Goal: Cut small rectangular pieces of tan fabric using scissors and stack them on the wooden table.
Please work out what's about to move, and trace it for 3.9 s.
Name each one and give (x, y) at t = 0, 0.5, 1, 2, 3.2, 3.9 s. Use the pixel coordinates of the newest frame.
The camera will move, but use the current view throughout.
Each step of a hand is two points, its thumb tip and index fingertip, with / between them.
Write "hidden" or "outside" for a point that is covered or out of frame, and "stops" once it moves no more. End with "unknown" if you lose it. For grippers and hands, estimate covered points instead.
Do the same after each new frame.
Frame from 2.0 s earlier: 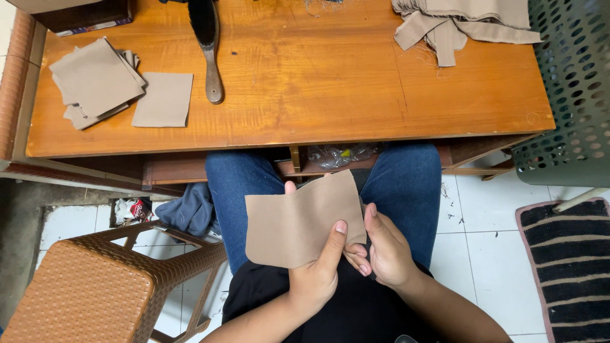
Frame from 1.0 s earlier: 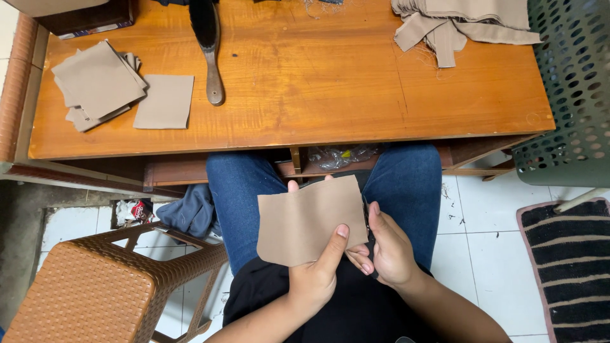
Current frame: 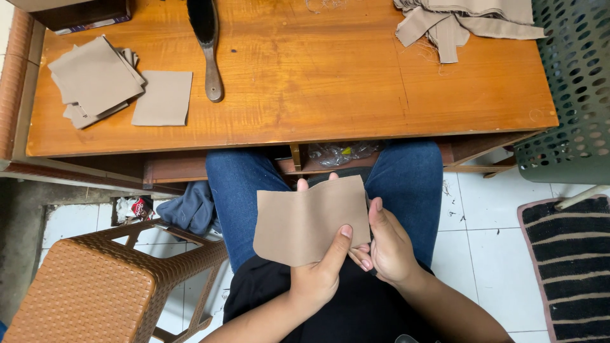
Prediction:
long rectangular tan fabric piece: (311, 223) (314, 221) (311, 220) (314, 220) (318, 219) (322, 216)
small black thread scissors: (369, 214) (372, 213) (372, 212) (373, 210) (375, 208) (385, 200)
left hand: (348, 231)/(298, 183) (350, 230)/(300, 181) (352, 229)/(302, 181) (348, 230)/(300, 181) (353, 230)/(313, 179) (349, 237)/(314, 176)
right hand: (377, 201)/(329, 216) (380, 199)/(344, 233) (379, 197)/(331, 200) (380, 198)/(338, 220) (382, 193)/(341, 217) (361, 202)/(361, 208)

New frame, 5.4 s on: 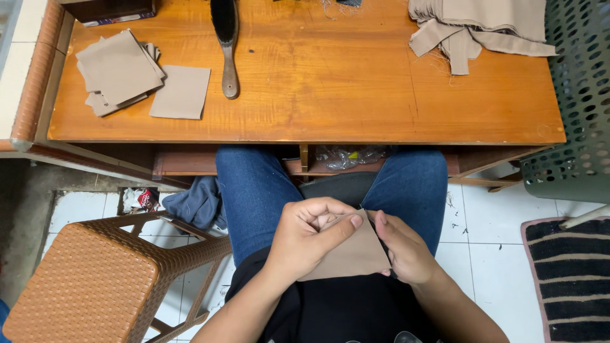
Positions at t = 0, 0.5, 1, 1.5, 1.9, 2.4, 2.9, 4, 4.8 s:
small black thread scissors: (381, 241) (373, 236) (365, 229) (364, 227) (363, 224) (363, 222) (365, 223) (362, 221) (369, 214)
left hand: (357, 218)/(360, 222) (354, 217)/(354, 224) (351, 217)/(348, 225) (346, 223)/(348, 217) (347, 222)/(349, 215) (348, 220)/(350, 215) (350, 219)/(352, 216) (349, 220)/(349, 217) (344, 207)/(344, 204)
right hand: (377, 213)/(366, 258) (371, 214)/(361, 257) (369, 213)/(357, 254) (370, 214)/(346, 249) (371, 213)/(350, 251) (372, 211)/(353, 249) (370, 212)/(355, 252) (368, 212)/(353, 251) (355, 220)/(346, 222)

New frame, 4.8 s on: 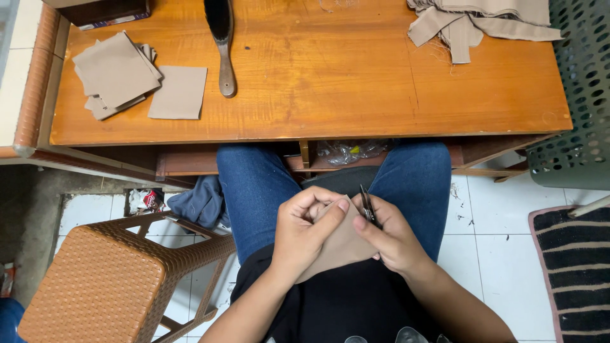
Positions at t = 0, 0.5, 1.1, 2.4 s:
long rectangular tan fabric piece: (341, 242) (358, 182) (307, 175) (322, 111)
small black thread scissors: (369, 210) (409, 209) (387, 208) (375, 170)
left hand: (343, 203)/(343, 200) (368, 242)/(365, 248) (313, 179)/(330, 152) (336, 171)/(336, 160)
right hand: (355, 216)/(346, 218) (393, 205)/(380, 188) (359, 212)/(365, 209) (369, 160)/(365, 172)

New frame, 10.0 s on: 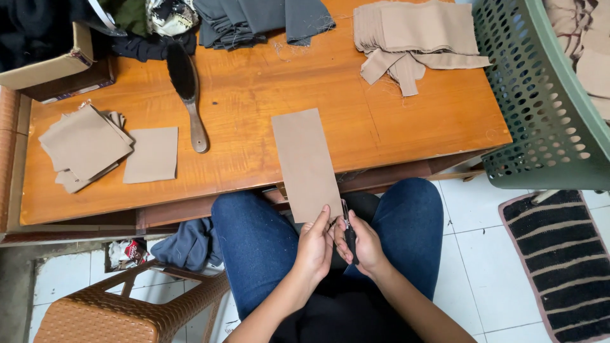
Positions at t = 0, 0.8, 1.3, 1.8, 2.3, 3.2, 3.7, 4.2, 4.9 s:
left hand: (328, 201)/(339, 219) (332, 210)/(346, 230) (333, 209)/(343, 230) (335, 211)/(345, 232) (337, 212)/(346, 232) (337, 213)/(345, 232) (340, 215)/(348, 231) stops

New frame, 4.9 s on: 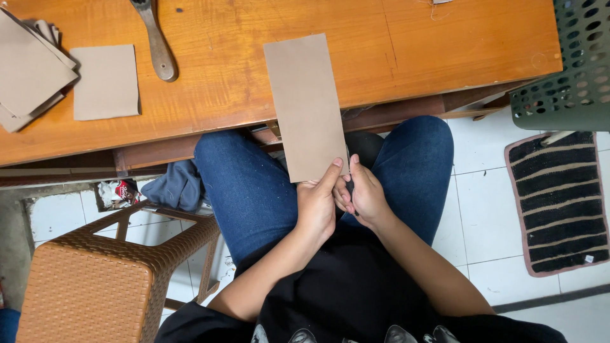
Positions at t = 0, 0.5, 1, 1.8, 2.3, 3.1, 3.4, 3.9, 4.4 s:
small black thread scissors: (350, 183) (348, 183) (349, 183) (349, 183) (349, 183) (352, 179) (352, 180) (358, 162) (360, 163)
left hand: (339, 164)/(347, 180) (337, 164)/(344, 180) (340, 164)/(347, 181) (335, 162)/(346, 182) (335, 165)/(346, 184) (338, 161)/(344, 184) (338, 164)/(344, 184) (329, 158)/(333, 166) (331, 165)/(329, 182)
right hand: (351, 160)/(342, 176) (349, 161)/(340, 176) (349, 161)/(340, 174) (347, 161)/(339, 171) (347, 160)/(339, 168) (347, 160)/(340, 165) (344, 160)/(339, 164) (345, 160)/(341, 161) (346, 157)/(344, 158)

